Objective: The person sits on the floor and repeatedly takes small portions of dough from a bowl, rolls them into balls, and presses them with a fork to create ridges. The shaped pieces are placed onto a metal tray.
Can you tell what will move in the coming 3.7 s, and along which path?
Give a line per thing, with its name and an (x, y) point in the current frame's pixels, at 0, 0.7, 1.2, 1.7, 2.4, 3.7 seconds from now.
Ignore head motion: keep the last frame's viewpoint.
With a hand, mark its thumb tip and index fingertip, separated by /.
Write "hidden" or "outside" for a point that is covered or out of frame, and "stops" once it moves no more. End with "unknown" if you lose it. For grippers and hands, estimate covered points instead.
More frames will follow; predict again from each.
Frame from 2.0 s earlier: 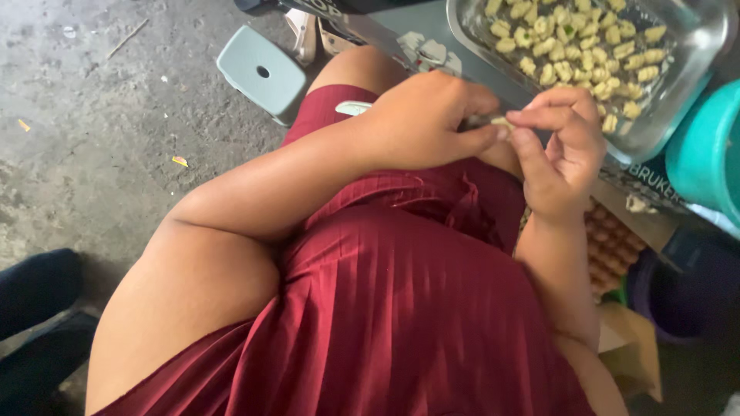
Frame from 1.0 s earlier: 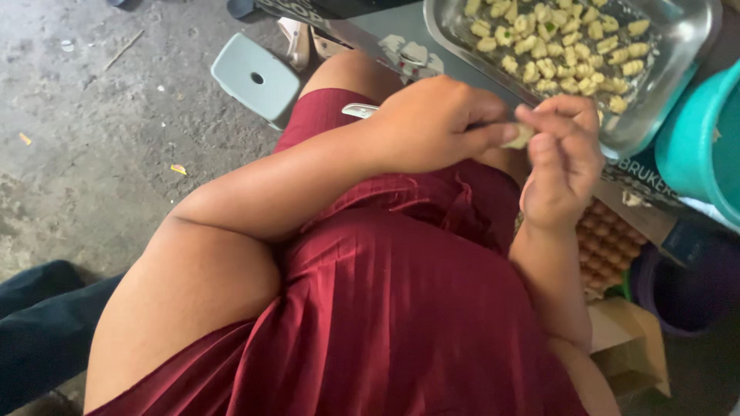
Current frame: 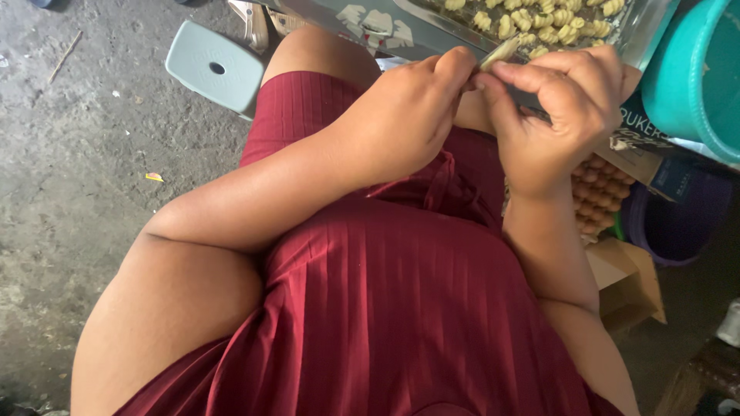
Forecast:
metal fork: (472, 76) (477, 80) (477, 83) (480, 84) (482, 84) (484, 88)
small dough piece: (499, 53) (505, 51) (504, 53) (504, 59) (511, 57) (521, 54)
left hand: (452, 96)/(460, 70) (457, 96)/(466, 84) (458, 98)/(465, 82) (457, 98)/(468, 75) (461, 102)/(470, 65) (462, 104)/(470, 82)
right hand: (477, 81)/(499, 72) (514, 57)/(526, 55) (486, 59)/(504, 62) (524, 58)/(539, 42) (511, 56)/(526, 63) (522, 51)/(535, 40)

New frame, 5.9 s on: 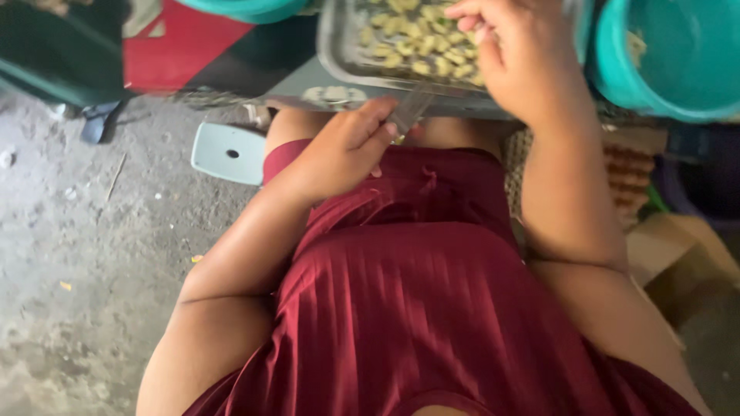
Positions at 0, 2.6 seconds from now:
metal fork: (405, 116) (576, 32)
left hand: (393, 125)/(407, 118) (564, 37)/(569, 35)
right hand: (490, 28)/(467, 10) (575, 48)/(584, 34)

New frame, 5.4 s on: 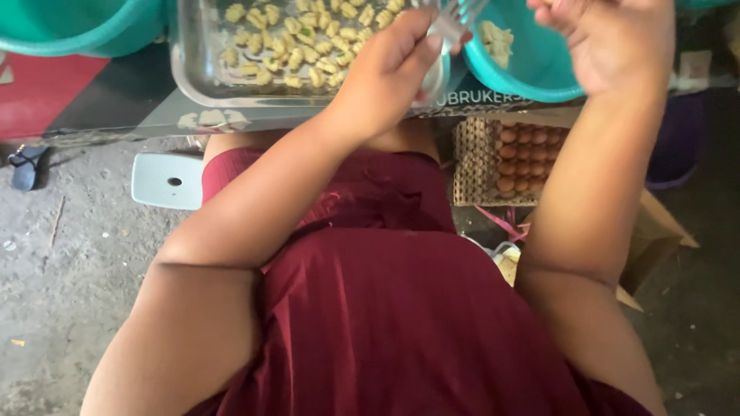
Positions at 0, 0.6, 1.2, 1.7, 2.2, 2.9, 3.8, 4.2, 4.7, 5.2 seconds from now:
metal fork: (449, 25) (373, 94) (358, 105) (360, 97) (361, 109) (339, 129) (340, 130) (334, 125) (341, 124) (348, 123)
small dough piece: hidden (412, 90) (371, 94) (368, 96) (360, 109) (364, 116) (366, 123) (359, 114) (368, 110) (363, 115)
left hand: (434, 43)/(457, 34) (354, 105)/(363, 105) (350, 111)/(349, 88) (354, 105)/(355, 99) (349, 116)/(358, 97) (362, 127)/(347, 122) (361, 134)/(355, 145) (360, 121)/(345, 129) (359, 120)/(335, 131) (345, 121)/(352, 135)
right hand: outside (408, 85)/(420, 74) (376, 95)/(389, 81) (368, 96)/(380, 85) (361, 107)/(364, 103) (378, 117)/(384, 112) (376, 137)/(376, 118) (376, 119)/(376, 82) (377, 99)/(386, 89) (372, 120)/(366, 88)

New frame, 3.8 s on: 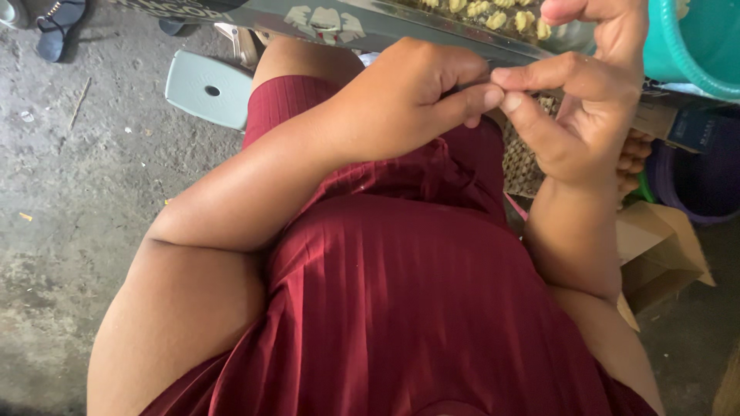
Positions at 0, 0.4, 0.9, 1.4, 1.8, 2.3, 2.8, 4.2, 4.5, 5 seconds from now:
metal fork: (465, 86) (454, 78) (461, 80) (473, 81) (461, 90) (457, 81) (453, 74) (453, 78) (456, 79) (479, 64)
small dough piece: (495, 86) (493, 73) (496, 71) (495, 75) (497, 100) (501, 80) (493, 67) (493, 67) (496, 62) (503, 62)
left hand: (494, 96)/(472, 108) (492, 81)/(462, 86) (486, 80)/(449, 86) (475, 77)/(466, 96) (493, 91)/(470, 116) (496, 84)/(461, 96) (490, 77)/(462, 86) (484, 74)/(456, 79) (486, 76)/(463, 74) (486, 67)/(462, 80)
right hand: (495, 105)/(506, 83) (516, 83)/(531, 38) (508, 60)/(525, 51) (505, 84)/(511, 43) (498, 107)/(511, 83) (529, 82)/(521, 72) (499, 77)/(516, 60) (496, 74)/(505, 42) (497, 52)/(505, 35) (525, 74)/(510, 33)

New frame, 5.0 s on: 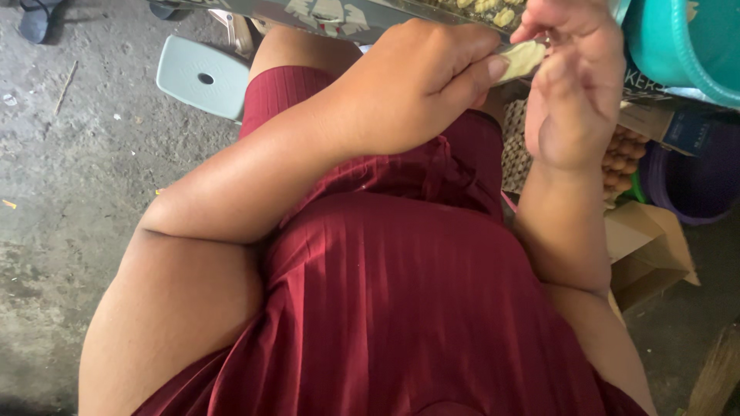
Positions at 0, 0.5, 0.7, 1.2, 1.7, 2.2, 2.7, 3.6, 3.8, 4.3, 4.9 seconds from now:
metal fork: (495, 60) (475, 85) (474, 86) (498, 46) (497, 52) stops
small dough piece: (520, 59) (520, 87) (523, 86) (529, 24) (525, 19) (517, 24) (524, 18) (527, 19) (524, 21) (522, 21) (530, 18)
left hand: (502, 64)/(475, 76) (514, 97)/(487, 106) (512, 95)/(488, 107) (474, 68)/(488, 39) (470, 73)/(486, 37) (476, 65)/(496, 68) (480, 75)/(488, 66) (480, 68)/(492, 71) stops
right hand: (545, 73)/(529, 29) (506, 98)/(522, 81) (514, 101)/(526, 81) (491, 74)/(537, 47) (509, 44)/(539, 40) (542, 28)/(553, 21) (504, 33)/(532, 37) (511, 20)/(542, 29) (537, 9)/(551, 25) (521, 17)/(546, 29) (501, 26)/(542, 13)

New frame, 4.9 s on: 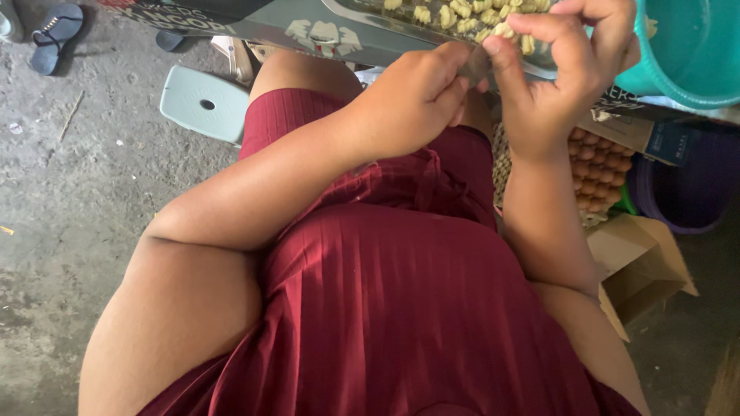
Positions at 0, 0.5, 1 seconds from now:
left hand: (461, 79)/(476, 83) (460, 78)/(471, 76) (449, 92)/(463, 91)
right hand: (478, 39)/(515, 27) (486, 45)/(516, 14) (531, 13)/(518, 16)

